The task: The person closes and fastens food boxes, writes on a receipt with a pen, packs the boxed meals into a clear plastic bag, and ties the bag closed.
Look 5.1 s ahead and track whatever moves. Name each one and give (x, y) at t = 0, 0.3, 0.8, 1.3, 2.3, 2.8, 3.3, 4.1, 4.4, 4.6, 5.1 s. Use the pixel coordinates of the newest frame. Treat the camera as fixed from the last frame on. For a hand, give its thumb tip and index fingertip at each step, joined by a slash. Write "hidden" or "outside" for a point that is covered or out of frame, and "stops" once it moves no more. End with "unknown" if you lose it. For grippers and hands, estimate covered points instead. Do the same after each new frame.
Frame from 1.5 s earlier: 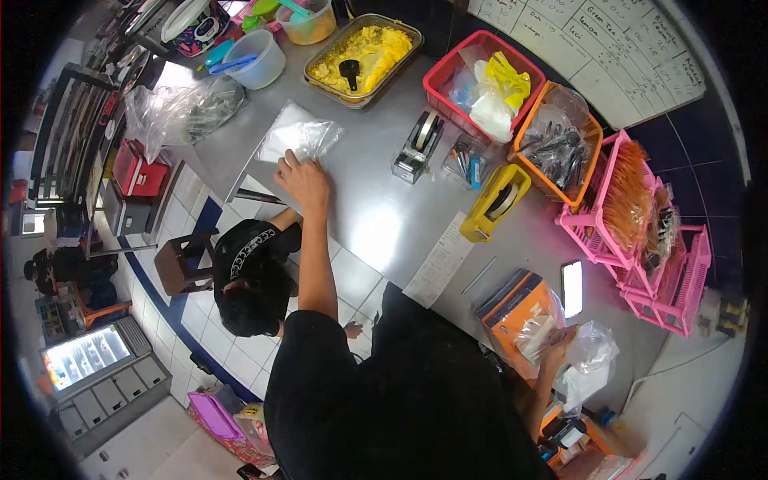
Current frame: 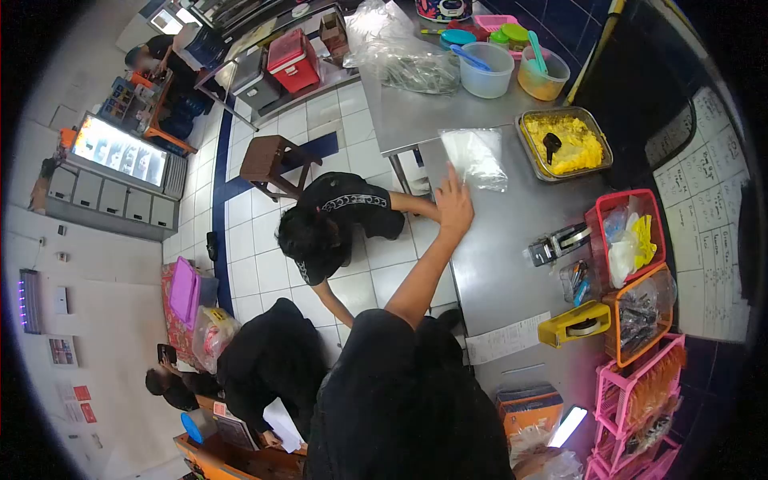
clear plastic bag with orange food boxes: (534, 434) (526, 435) (524, 437) (524, 437) (535, 447) stops
thin white tie: hidden (439, 208) (445, 182) (546, 381) hidden hidden (532, 455) (532, 457) (530, 457) (529, 458) hidden
left hand: (464, 193)/(464, 181) (469, 180)/(462, 169) (465, 191)/(461, 186) (540, 380)/(540, 376) (542, 441)/(543, 440) (532, 454)/(532, 456) (532, 456)/(529, 455) (528, 455)/(531, 455) (528, 455)/(528, 457) (527, 455)/(525, 455) (520, 456)/(520, 456)
right hand: (559, 444)/(552, 446) (554, 451)/(544, 451) (553, 454)/(553, 448) (540, 443)/(538, 440) (547, 451)/(545, 443) (533, 463)/(539, 460) (527, 464)/(528, 460) (529, 463)/(532, 461) (526, 462)/(529, 460) stops

